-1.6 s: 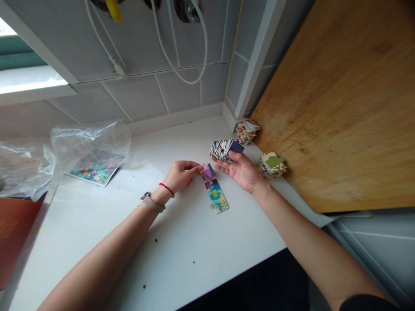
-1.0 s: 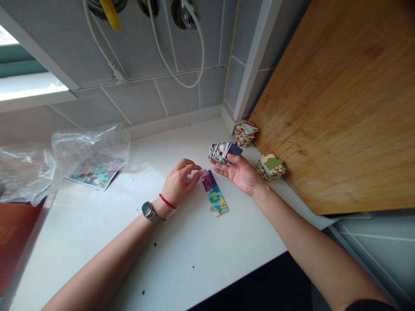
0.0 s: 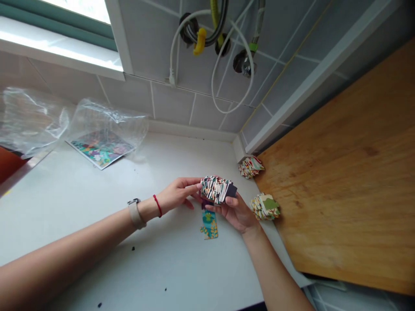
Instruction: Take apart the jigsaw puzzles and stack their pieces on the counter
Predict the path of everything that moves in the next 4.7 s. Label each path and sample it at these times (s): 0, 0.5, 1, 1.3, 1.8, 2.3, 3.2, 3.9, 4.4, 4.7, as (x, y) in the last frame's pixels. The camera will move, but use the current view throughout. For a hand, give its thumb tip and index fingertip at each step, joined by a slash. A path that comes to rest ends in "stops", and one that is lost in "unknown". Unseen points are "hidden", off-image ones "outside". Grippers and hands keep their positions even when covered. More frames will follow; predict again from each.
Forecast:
stack of puzzle pieces with a dark blue top: (218, 189) (220, 188) (228, 181) (231, 178) stops
pink and purple puzzle piece: hidden (198, 187) (205, 185) (206, 181) (207, 180) (207, 181) (207, 184) (207, 184) (205, 181) (203, 181)
left hand: (205, 186)/(209, 182) (202, 182)/(199, 185) (203, 188)/(204, 176) (202, 178)/(203, 175) (205, 177)/(204, 172) (204, 182)/(207, 181) (204, 187)/(206, 186) (203, 186)/(206, 186) (203, 184)/(206, 175) (203, 184)/(207, 175)
right hand: (225, 198)/(217, 177) (226, 197)/(221, 176) (233, 189)/(229, 173) (235, 185)/(232, 173) (233, 182)/(231, 177) stops

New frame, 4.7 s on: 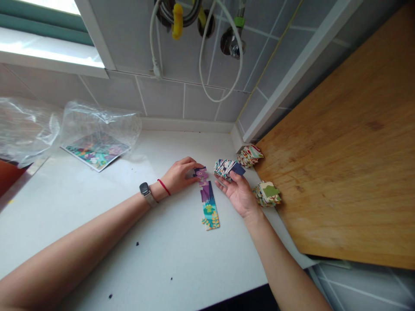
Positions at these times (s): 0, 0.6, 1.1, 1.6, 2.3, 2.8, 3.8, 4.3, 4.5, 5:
stack of puzzle pieces with a dark blue top: (229, 169) (228, 169) (228, 169) (228, 169) (229, 169) (229, 169) (228, 169) (226, 170) (221, 174) (221, 176)
left hand: (202, 177)/(204, 168) (199, 175)/(204, 169) (201, 171)/(195, 165) (198, 168)/(198, 163) (200, 172)/(201, 166) (204, 180)/(209, 175) (195, 184)/(206, 182) (196, 173)/(205, 170) (205, 171)/(210, 169) (207, 173)/(206, 172)
right hand: (231, 172)/(230, 168) (229, 173)/(228, 168) (230, 173)/(228, 169) (231, 173)/(228, 168) (231, 173)/(229, 168) (230, 173)/(229, 167) (230, 173)/(228, 168) (229, 173)/(225, 168) (225, 179)/(220, 168) (225, 183)/(219, 166)

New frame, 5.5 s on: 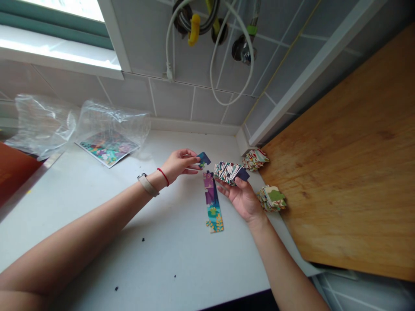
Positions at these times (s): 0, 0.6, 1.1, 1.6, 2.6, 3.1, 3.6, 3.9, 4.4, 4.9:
dark blue puzzle piece: (203, 160) (205, 163) (207, 166) (208, 167) (208, 168) (210, 165) stops
left hand: (203, 159)/(195, 157) (205, 164)/(199, 161) (206, 161)/(209, 161) (206, 162)/(209, 161) (206, 194)/(214, 178) (211, 181)/(218, 169) (215, 172)/(217, 172) (213, 169)/(214, 170) (214, 169)/(213, 173) (214, 170)/(212, 174)

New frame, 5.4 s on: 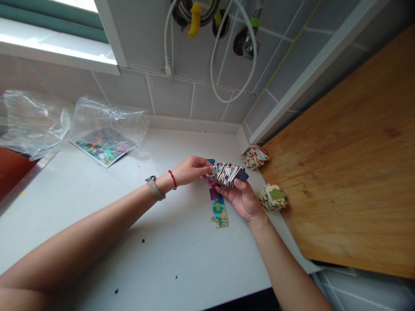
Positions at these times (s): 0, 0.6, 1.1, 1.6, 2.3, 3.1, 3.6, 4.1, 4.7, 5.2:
stack of puzzle pieces with a dark blue top: (230, 174) (235, 171) (237, 170) (237, 170) (239, 171) (237, 173) (238, 174) (231, 176) (227, 181) (228, 181)
white and teal puzzle piece: hidden (213, 163) (208, 165) (207, 215) (204, 215) (205, 223) (205, 219) (208, 220) stops
left hand: (214, 169)/(213, 173) (210, 163)/(207, 165) (214, 160)/(206, 161) (210, 214)/(216, 211) (202, 212)/(190, 219) (203, 229)/(207, 218) (206, 229)/(212, 223) (213, 176)/(212, 169) (215, 175)/(207, 166) (212, 176)/(206, 167)
right hand: (233, 179)/(228, 167) (239, 175)/(236, 165) (240, 174)/(237, 166) (239, 174)/(237, 169) (241, 176)/(238, 171) (238, 177)/(235, 170) (238, 178)/(235, 170) (234, 183)/(228, 172) (230, 188)/(225, 167) (231, 190)/(226, 168)

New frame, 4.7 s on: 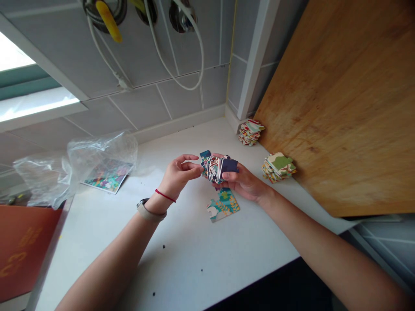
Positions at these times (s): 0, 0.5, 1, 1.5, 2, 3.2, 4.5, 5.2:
stack of puzzle pieces with a dark blue top: (219, 168) (219, 169) (225, 159) stops
teal and purple puzzle piece: hidden (201, 167) (197, 167) (204, 177) (210, 189) (210, 192) (212, 193) (212, 196)
left hand: (205, 167)/(198, 160) (202, 169)/(196, 163) (194, 169)/(193, 160) (199, 175)/(197, 178) (204, 188)/(202, 192) (205, 189)/(202, 195) (222, 196)/(204, 199) (221, 223)/(210, 217)
right hand: (222, 175)/(214, 156) (222, 177)/(215, 156) (228, 163)/(225, 153) (227, 162)/(224, 153) (227, 163)/(225, 156) (227, 163)/(226, 156) (227, 163)/(226, 156) (227, 163)/(222, 153)

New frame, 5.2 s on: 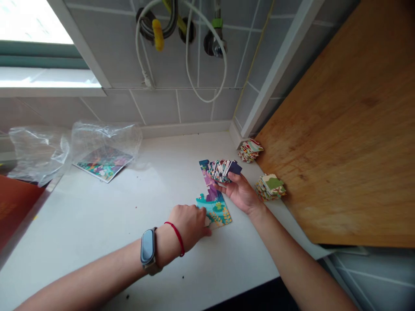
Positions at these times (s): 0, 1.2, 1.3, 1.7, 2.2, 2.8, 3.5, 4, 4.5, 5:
orange and green puzzle piece: hidden (197, 169) (196, 170) (197, 187) (198, 188) (195, 186) (198, 189) stops
left hand: (209, 232)/(199, 224) (195, 170)/(200, 166) (194, 168)/(198, 164) (195, 178)/(200, 177) (195, 179)/(202, 178) (193, 178)/(200, 178) (201, 184)/(197, 183) (199, 187)/(198, 186) (198, 191)/(198, 185) (203, 172)/(205, 170)

